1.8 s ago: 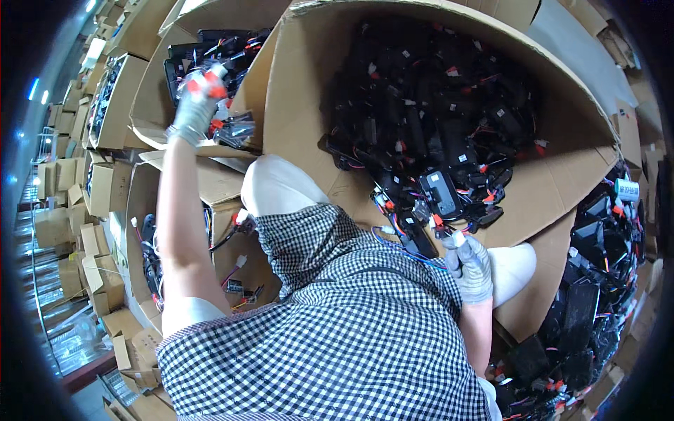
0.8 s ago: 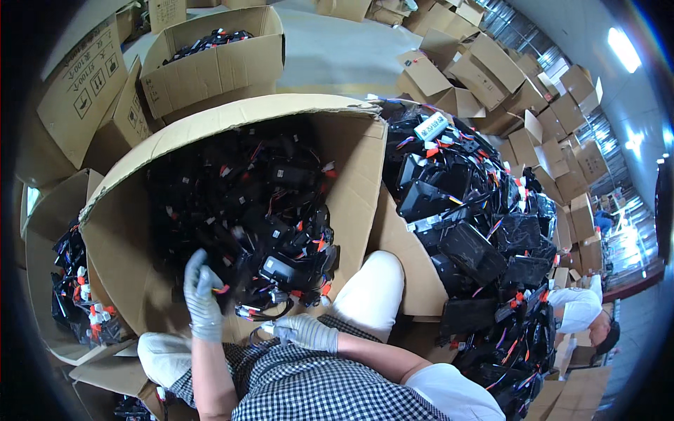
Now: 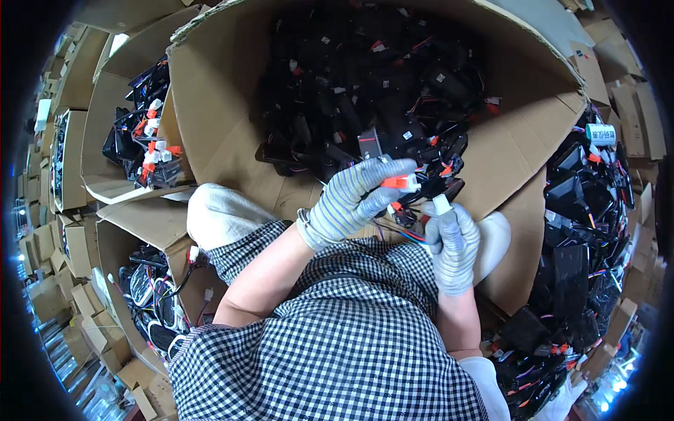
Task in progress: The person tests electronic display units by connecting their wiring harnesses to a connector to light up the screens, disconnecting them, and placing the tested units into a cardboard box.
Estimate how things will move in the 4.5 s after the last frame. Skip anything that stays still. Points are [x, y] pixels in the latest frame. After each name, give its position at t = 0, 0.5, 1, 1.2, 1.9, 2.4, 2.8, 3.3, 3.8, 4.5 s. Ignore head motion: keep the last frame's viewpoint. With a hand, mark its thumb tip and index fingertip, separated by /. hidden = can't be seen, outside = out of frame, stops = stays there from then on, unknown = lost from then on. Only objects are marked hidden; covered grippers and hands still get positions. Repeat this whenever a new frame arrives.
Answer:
white test connector with coloured wires: [441, 204] [391, 253] [364, 260] [362, 259] [407, 141] hidden hidden hidden [382, 181] [391, 261]
bunch of black display units with red and white plugs: [384, 168] [347, 171] [356, 176] [361, 173] [332, 175] [343, 176] [368, 182] [323, 167] [365, 185] [366, 192]
left hand: [395, 196]/[401, 164] [382, 246]/[385, 234] [356, 252]/[362, 257] [352, 263]/[359, 250] [325, 167]/[332, 164] [345, 177]/[350, 165] [353, 178]/[358, 167] [317, 157]/[326, 153] [360, 193]/[361, 192] [378, 269]/[377, 269]
right hand: [442, 211]/[423, 210] [396, 260]/[396, 265] [370, 261]/[368, 268] [367, 258]/[367, 264] [407, 111]/[403, 114] [358, 206]/[358, 203] [338, 222]/[338, 216] [376, 196]/[369, 188] [388, 185]/[389, 191] [398, 260]/[392, 262]

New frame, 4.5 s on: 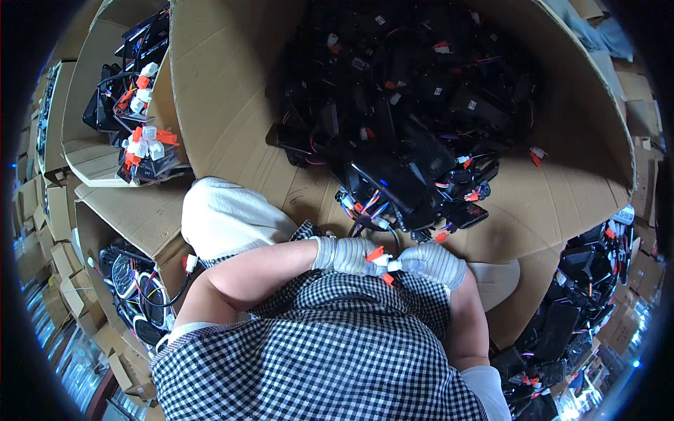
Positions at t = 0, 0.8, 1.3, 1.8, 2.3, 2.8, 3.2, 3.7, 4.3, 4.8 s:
white test connector with coloured wires: [395, 265] [456, 126] [416, 173] [420, 178] [403, 190] [401, 206] [400, 242] [396, 266] [443, 192] [466, 135]
bunch of black display units with red and white plugs: [381, 189] [387, 184] [360, 177] [376, 189] [372, 189] [375, 190] [388, 192] [397, 172] [377, 185] [375, 185]
left hand: [384, 274]/[381, 272] [383, 232]/[389, 220] [351, 154]/[362, 152] [377, 195]/[378, 182] [376, 195]/[377, 185] [372, 193]/[375, 188] [379, 246]/[372, 233] [380, 266]/[377, 250] [359, 181]/[357, 178] [360, 240]/[375, 239]
right hand: [403, 266]/[396, 266] [453, 123]/[449, 120] [423, 183]/[411, 176] [431, 180]/[415, 191] [417, 192]/[389, 187] [418, 203]/[397, 209] [416, 184]/[423, 171] [423, 171]/[420, 145] [446, 210]/[428, 212] [461, 129]/[460, 123]

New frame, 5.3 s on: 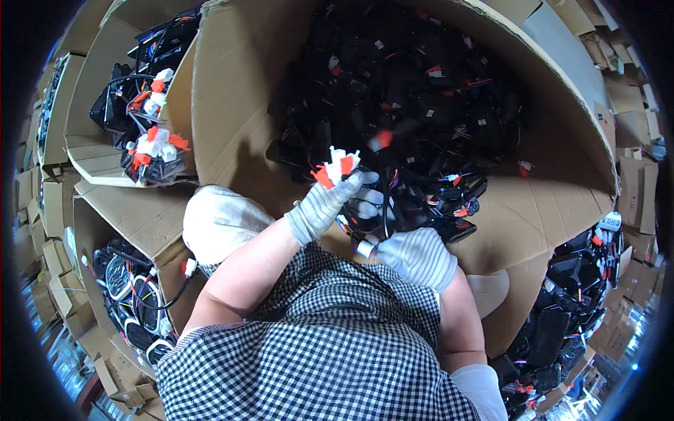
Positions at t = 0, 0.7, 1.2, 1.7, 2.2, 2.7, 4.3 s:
white test connector with coloured wires: [365, 248] [381, 236] [356, 221] [414, 202] [389, 218] [376, 232] hidden
bunch of black display units with red and white plugs: [360, 189] [346, 191] [340, 180] [361, 192] [366, 193] [372, 190] [358, 178]
left hand: [361, 175]/[371, 174] [348, 174]/[367, 160] [350, 164]/[356, 149] [366, 190]/[377, 166] [375, 207]/[375, 202] [346, 244]/[340, 234] [353, 175]/[357, 166]
right hand: [386, 253]/[382, 249] [400, 179]/[395, 177] [356, 216]/[373, 193] [420, 209]/[402, 205] [392, 221]/[384, 232] [377, 229]/[365, 235] [351, 226]/[353, 221]

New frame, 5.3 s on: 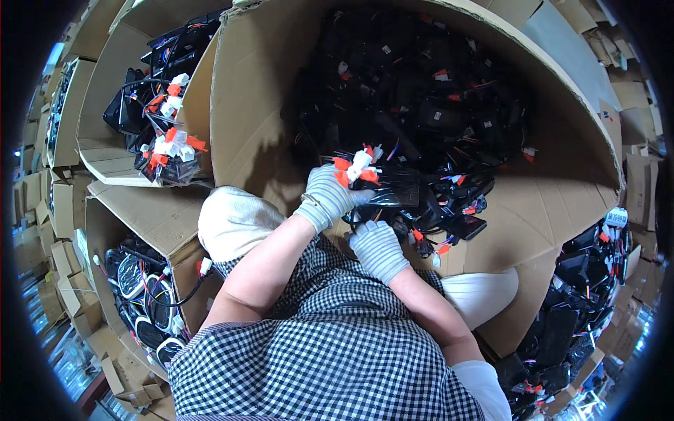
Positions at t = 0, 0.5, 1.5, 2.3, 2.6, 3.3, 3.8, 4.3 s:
white test connector with coloured wires: hidden hidden [384, 233] [386, 227] [454, 258] [411, 265] [412, 291] [417, 281]
bunch of black display units with red and white plugs: [374, 181] [373, 180] [392, 192] [398, 221] [323, 411] [124, 91] [155, 104] [155, 104]
left hand: [365, 195]/[351, 178] [368, 185]/[368, 167] [366, 224]/[368, 221] [380, 226]/[379, 224] [285, 231]/[304, 161] [90, 72]/[93, 78] [395, 226]/[395, 222] [384, 231]/[378, 221]
right hand: [359, 243]/[361, 242] [365, 230]/[367, 227] [386, 238]/[383, 244] [399, 242]/[390, 250] [459, 267]/[446, 266] [417, 273]/[404, 275] [418, 296]/[406, 297] [422, 287]/[409, 290]

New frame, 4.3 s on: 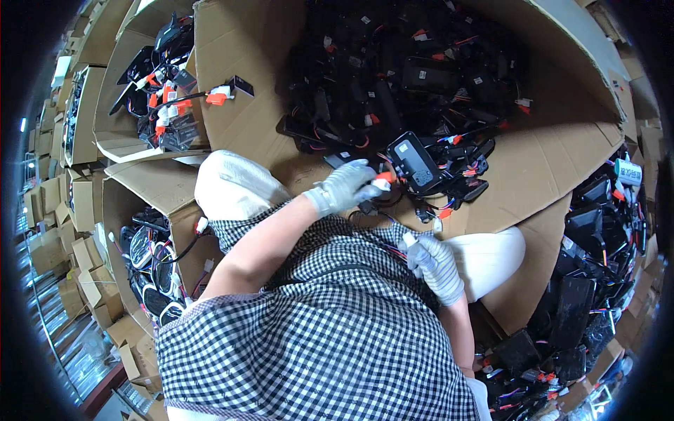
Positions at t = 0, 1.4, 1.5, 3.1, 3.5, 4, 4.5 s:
white test connector with coloured wires: [410, 240] [337, 277] [338, 276] [391, 209] [390, 210] [384, 191] [353, 240]
black display unit with cable: [360, 181] [325, 161] [328, 157] [137, 84] stops
glossy black display unit with cable: hidden hidden hidden [308, 142] [318, 133] [340, 148] [333, 155]
left hand: [378, 192]/[373, 184] [327, 185]/[323, 179] [316, 161]/[309, 158] [234, 90]/[235, 68] [356, 154]/[361, 151] [352, 189]/[364, 167] [348, 251]/[361, 226]
right hand: [414, 245]/[403, 250] [355, 284]/[345, 282] [354, 285]/[345, 283] [391, 213]/[392, 219] [390, 214]/[391, 220] [391, 194]/[377, 205] [367, 236]/[360, 255]

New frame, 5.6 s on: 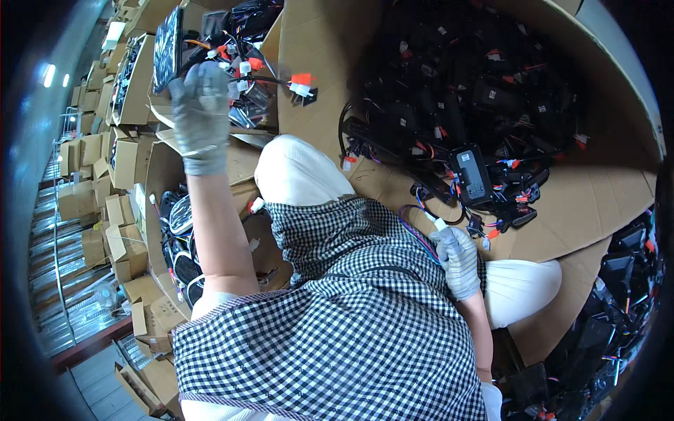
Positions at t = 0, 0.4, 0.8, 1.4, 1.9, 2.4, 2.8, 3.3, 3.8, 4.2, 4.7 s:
white test connector with coloured wires: [440, 224] [433, 223] [441, 217] [414, 249] [410, 233] [408, 234] [426, 215] [442, 163] [446, 178] [450, 197] [441, 232]
glossy black display unit with cable: [168, 51] [190, 70] stops
long black display unit with wiring harness: [377, 142] [377, 147] [375, 147] [386, 141] [383, 138] [383, 135] [381, 138] [386, 127] [386, 148] [388, 150] [388, 153]
left hand: [179, 86]/[194, 65] [356, 161]/[362, 159] [404, 211]/[404, 202] [409, 259]/[413, 244] [409, 240]/[408, 226] [409, 242]/[407, 229] [411, 234]/[410, 204] [362, 139]/[354, 109] [427, 188]/[429, 162] [430, 201]/[432, 194] [433, 210]/[429, 214]
right hand: [447, 229]/[433, 239] [440, 231]/[430, 239] [447, 221]/[434, 228] [422, 250]/[418, 267] [414, 232]/[408, 241] [411, 230]/[406, 242] [429, 218]/[425, 224] [444, 159]/[437, 160] [398, 219]/[397, 215] [453, 205]/[459, 203] [454, 236]/[452, 225]

